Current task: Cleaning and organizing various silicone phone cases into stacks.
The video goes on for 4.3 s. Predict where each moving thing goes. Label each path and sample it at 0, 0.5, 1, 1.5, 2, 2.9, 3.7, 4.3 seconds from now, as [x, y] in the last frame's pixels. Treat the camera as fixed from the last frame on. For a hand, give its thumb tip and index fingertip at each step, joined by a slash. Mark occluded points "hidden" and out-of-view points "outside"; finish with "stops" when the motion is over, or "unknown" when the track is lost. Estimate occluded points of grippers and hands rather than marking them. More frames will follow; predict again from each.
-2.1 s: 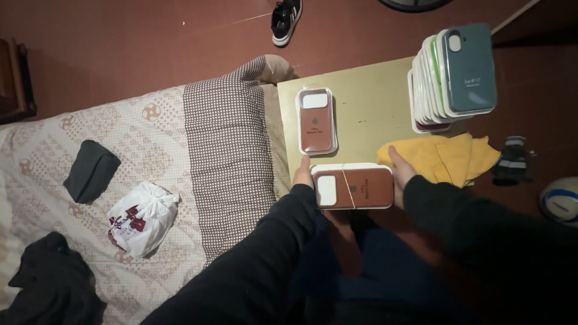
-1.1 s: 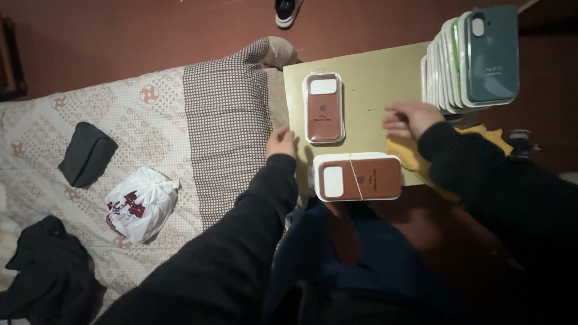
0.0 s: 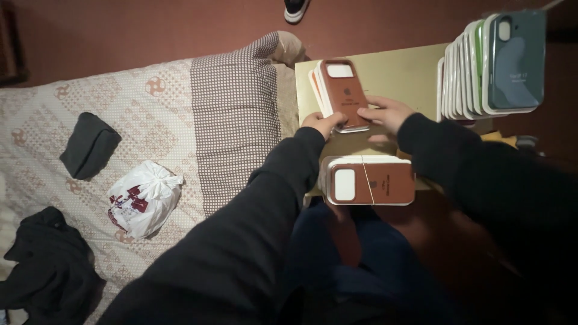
small stack of brown and orange phone cases: [341, 96] [406, 86] [499, 100] [503, 88] [486, 90] [437, 106] [531, 59] [561, 87]
left hand: [344, 116]/[337, 121] [426, 46]/[366, 42] [506, 55]/[465, 53] [499, 63]/[471, 53] [476, 71]/[464, 62] [423, 76]/[404, 80] outside outside
right hand: [361, 112]/[359, 102] [443, 93]/[422, 69] [521, 120]/[511, 97] [538, 112]/[524, 76] [492, 123]/[506, 77] [466, 129]/[482, 82] outside/[509, 101] outside/[501, 115]

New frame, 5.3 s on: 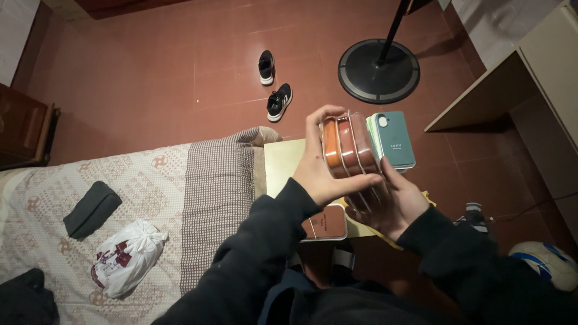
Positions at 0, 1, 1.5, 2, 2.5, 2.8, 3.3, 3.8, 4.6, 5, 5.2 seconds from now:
small stack of brown and orange phone cases: [354, 158] [350, 212] [347, 216] [340, 219] [335, 220] [336, 222] [321, 227] [317, 225] [319, 239] [313, 228] [312, 228]
thin rubber band: [312, 227] [297, 216] [299, 221] [307, 207] [325, 207] [322, 219] [317, 222] [313, 224] [312, 235] [315, 226] [318, 226]
left hand: [373, 182]/[337, 110] [301, 218]/[294, 221] [299, 221]/[298, 226] [302, 193]/[308, 202] [327, 206]/[322, 208] [335, 231]/[327, 223] [318, 217]/[317, 221] [260, 196]/[263, 203] [301, 213]/[284, 198] [302, 205]/[287, 200] [303, 204]/[288, 200]
right hand: [386, 159]/[352, 173] [371, 211]/[373, 191] [362, 216]/[363, 197] [355, 218]/[356, 197] [349, 220]/[346, 198] [350, 220]/[350, 201] [333, 229]/[339, 209] [337, 211]/[340, 206] [328, 207]/[336, 207] [306, 223]/[320, 227] [312, 220]/[320, 223]

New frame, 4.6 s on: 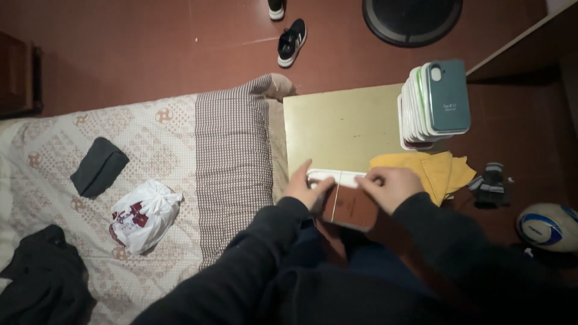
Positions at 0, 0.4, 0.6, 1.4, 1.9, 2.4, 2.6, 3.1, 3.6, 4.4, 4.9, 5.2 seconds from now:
small stack of brown and orange phone cases: [343, 202] [336, 191] [336, 190] [346, 186] [346, 189] [347, 196] [349, 199] [335, 200] [324, 195] [301, 120] [301, 126] [301, 126]
tall stack of phone cases with brown top: [338, 179] [338, 179] [338, 179] [338, 179] [338, 179] [342, 189] [344, 192] [326, 196] [320, 193] [302, 126] [308, 135] [308, 135]
thin rubber band: [336, 199] [340, 190] [343, 190] [353, 185] [349, 189] [351, 195] [353, 199] [339, 201] [327, 200] [302, 124] [300, 132] [300, 132]
left hand: [329, 177]/[307, 159] [332, 169]/[312, 162] [332, 169]/[313, 161] [337, 210]/[338, 163] [297, 158]/[296, 158] [301, 161]/[325, 172] [300, 161]/[322, 172] [287, 206]/[307, 203] [281, 187]/[300, 173] [271, 104]/[291, 104] [273, 128]/[286, 133] [291, 197]/[296, 200]
right hand: [364, 175]/[370, 174] [335, 190]/[351, 194] [341, 186]/[350, 190] [355, 184]/[363, 186] [394, 160]/[382, 166] [381, 168]/[364, 175] [381, 175]/[365, 180] [320, 161]/[321, 165] [321, 155]/[309, 171] [319, 95]/[303, 99] [337, 143]/[336, 141] [350, 184]/[348, 180]

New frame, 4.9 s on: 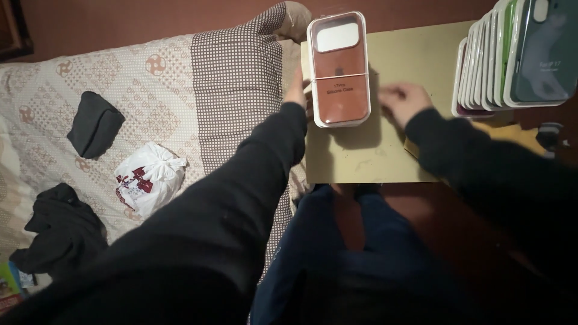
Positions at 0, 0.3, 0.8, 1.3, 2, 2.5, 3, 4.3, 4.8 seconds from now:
left hand: [297, 72]/[312, 81] [311, 159]/[316, 163] [326, 168]/[343, 166] [331, 153]/[349, 156] [347, 152]/[356, 150] [350, 155]/[359, 152] [359, 156]/[363, 153] [375, 172]/[376, 166] [375, 168]/[375, 163]
right hand: [381, 94]/[378, 92] [390, 150]/[387, 144] [363, 170]/[354, 153] [359, 175]/[349, 156] [364, 168]/[364, 162] [365, 166]/[359, 164] [366, 164]/[365, 162] [410, 172]/[414, 164] [402, 176]/[405, 166]

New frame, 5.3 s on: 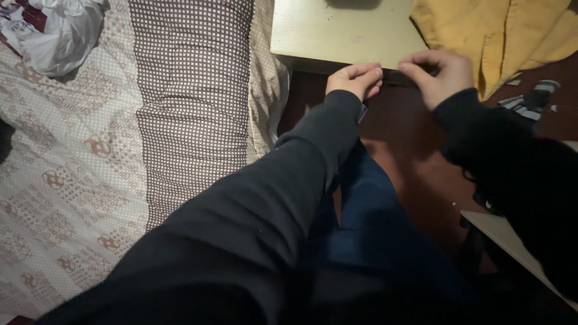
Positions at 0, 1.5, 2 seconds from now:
left hand: [379, 71]/[379, 65] [353, 102]/[354, 102] [350, 98]/[350, 99]
right hand: [404, 67]/[405, 67] [375, 85]/[371, 55] [376, 74]/[373, 63]

